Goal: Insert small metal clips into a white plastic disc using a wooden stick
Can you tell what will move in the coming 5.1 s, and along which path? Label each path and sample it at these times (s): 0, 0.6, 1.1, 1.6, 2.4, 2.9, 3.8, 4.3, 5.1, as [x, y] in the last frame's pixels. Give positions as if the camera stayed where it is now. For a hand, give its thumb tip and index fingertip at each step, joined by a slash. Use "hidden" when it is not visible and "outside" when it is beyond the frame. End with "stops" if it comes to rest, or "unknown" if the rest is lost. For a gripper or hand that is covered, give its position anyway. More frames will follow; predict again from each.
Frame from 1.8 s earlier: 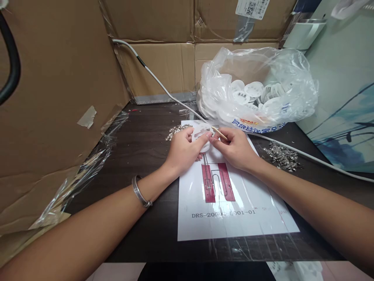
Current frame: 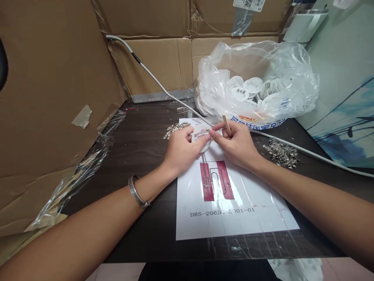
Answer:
wooden stick: [227, 126] [234, 122] [226, 134] [223, 139] [223, 135] [259, 123] [246, 130] [246, 127] [244, 126]
left hand: [210, 136]/[204, 142] [209, 134]/[202, 139] [214, 131]/[207, 137] [216, 130]/[209, 137] [214, 131]/[207, 136] [210, 130]/[203, 142] [210, 132]/[205, 140] [210, 132]/[209, 134] [209, 133]/[207, 137]
right hand: [210, 132]/[213, 135] [218, 125]/[214, 126] [212, 135]/[223, 145] [212, 140]/[222, 147] [210, 136]/[222, 147] [245, 110]/[225, 128] [216, 125]/[219, 134] [218, 121]/[218, 130] [213, 124]/[217, 133]

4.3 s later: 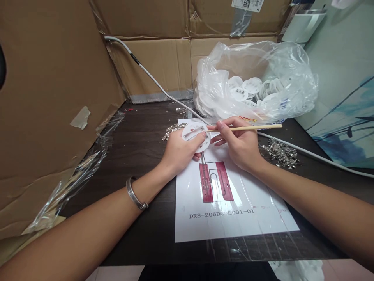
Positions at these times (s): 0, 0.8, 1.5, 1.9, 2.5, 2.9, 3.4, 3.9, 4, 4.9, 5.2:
wooden stick: [245, 128] [243, 127] [241, 129] [240, 129] [241, 129] [240, 128] [239, 129] [235, 128] [236, 129] stops
right hand: [217, 122]/[217, 131] [212, 125]/[216, 133] [210, 128]/[213, 136] [209, 128]/[214, 138] [211, 127]/[217, 137] [210, 128]/[215, 138] [210, 128]/[215, 138] [206, 131]/[212, 139] [207, 131]/[212, 139] [210, 128]/[212, 137] [208, 128]/[212, 138]

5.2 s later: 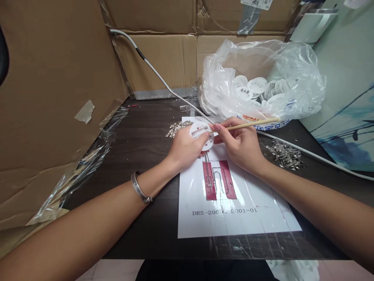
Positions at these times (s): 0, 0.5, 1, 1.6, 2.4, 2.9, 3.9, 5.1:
left hand: [210, 133]/[212, 136] [207, 131]/[210, 133] [207, 132]/[210, 134] [210, 134]/[211, 137] [209, 134]/[208, 144] [208, 133]/[209, 141] stops
right hand: [214, 125]/[217, 135] [219, 121]/[220, 130] [215, 124]/[214, 132] [218, 122]/[214, 129] [215, 125]/[214, 133] [216, 123]/[215, 133] [213, 126]/[213, 134] [234, 113]/[223, 129]

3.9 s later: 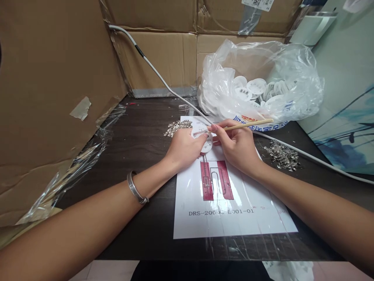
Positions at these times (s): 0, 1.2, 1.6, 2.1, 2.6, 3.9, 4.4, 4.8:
white plastic disc: [202, 139] [202, 133] [202, 132] [208, 126] [205, 126] [203, 127] stops
wooden stick: [239, 126] [247, 125] [234, 122] [248, 134] [239, 137] [236, 136] [229, 147] [228, 146]
left hand: [207, 134]/[206, 143] [207, 130]/[205, 140] [211, 125]/[205, 134] [204, 109]/[208, 131] [216, 133]/[211, 117] [216, 136]/[208, 119] [217, 135]/[209, 120] [215, 138]/[209, 121]
right hand: [212, 127]/[212, 134] [233, 114]/[221, 129] [213, 125]/[216, 133] [219, 127]/[216, 128] [224, 135]/[211, 130] [220, 134]/[212, 134] [216, 135]/[214, 134] [214, 137]/[216, 136]

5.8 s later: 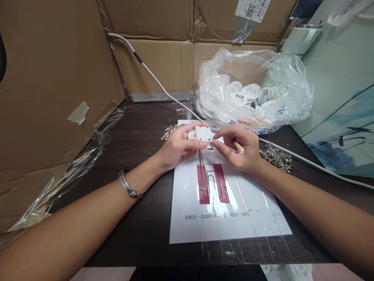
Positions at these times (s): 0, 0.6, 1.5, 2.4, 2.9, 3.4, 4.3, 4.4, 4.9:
wooden stick: [237, 145] [233, 155] [225, 137] [226, 139] [226, 139] [225, 139] stops
left hand: [209, 145]/[209, 129] [211, 146]/[211, 132] [212, 141]/[205, 122] [214, 148]/[207, 125] [215, 143]/[206, 125] [211, 143]/[205, 123] [214, 146]/[205, 120] [215, 148]/[205, 121] [216, 148]/[208, 124]
right hand: [212, 144]/[216, 144] [212, 147]/[217, 147] [216, 139]/[226, 144] [214, 141]/[225, 144] [214, 138]/[222, 142] [214, 140]/[218, 142] stops

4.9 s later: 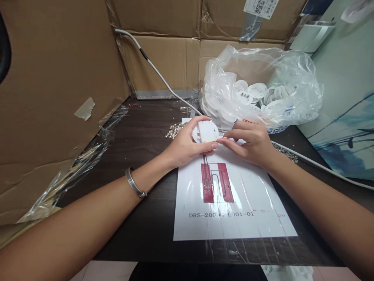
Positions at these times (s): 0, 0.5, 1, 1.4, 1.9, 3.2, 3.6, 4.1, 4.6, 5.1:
wooden stick: [228, 140] [228, 140] [229, 140] [229, 140] [228, 140] [227, 126] [225, 128] [226, 128] [227, 129] [228, 135]
left hand: [221, 147]/[213, 122] [222, 146]/[212, 122] [219, 145]/[212, 121] [217, 145]/[213, 122] [215, 144]/[213, 122] [215, 139]/[213, 122] [214, 137]/[211, 120] stops

